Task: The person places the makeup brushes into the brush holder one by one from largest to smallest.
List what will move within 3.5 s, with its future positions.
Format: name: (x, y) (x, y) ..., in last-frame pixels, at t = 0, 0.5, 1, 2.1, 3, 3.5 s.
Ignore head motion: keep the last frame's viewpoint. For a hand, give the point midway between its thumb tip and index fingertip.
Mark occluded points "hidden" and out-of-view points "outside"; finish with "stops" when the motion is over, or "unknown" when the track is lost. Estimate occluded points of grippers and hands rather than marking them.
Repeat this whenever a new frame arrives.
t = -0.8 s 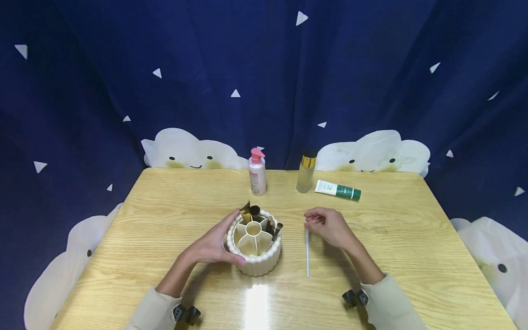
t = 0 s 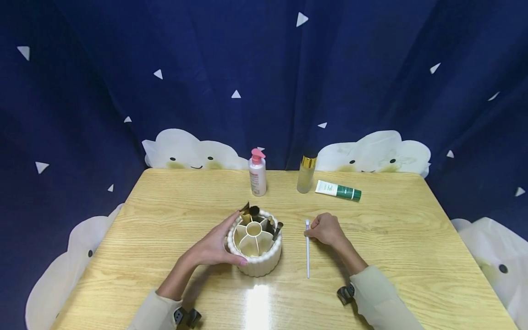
thin pale blue makeup brush: (308, 248) (309, 247) (311, 248) (298, 233) (279, 235) (274, 241)
right hand: (311, 233) (313, 234) (314, 232) (308, 215) (291, 226) (282, 235)

